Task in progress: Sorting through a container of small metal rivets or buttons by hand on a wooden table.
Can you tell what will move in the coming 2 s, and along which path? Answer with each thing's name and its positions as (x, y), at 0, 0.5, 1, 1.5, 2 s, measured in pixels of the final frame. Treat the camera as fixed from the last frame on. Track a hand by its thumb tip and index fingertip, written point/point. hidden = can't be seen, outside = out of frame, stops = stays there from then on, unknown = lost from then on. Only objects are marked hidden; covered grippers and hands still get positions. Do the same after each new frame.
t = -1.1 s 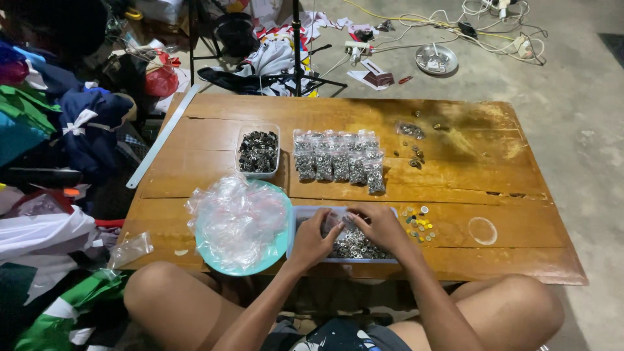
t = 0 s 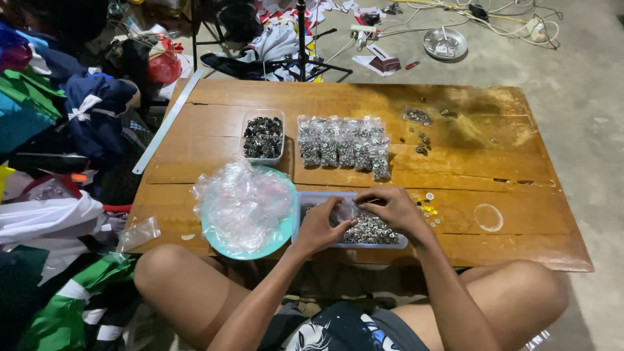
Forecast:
right hand: (361, 208)/(355, 198) (367, 208)/(356, 198) (373, 216)/(367, 212) (362, 231)/(357, 219) (363, 224)/(358, 228)

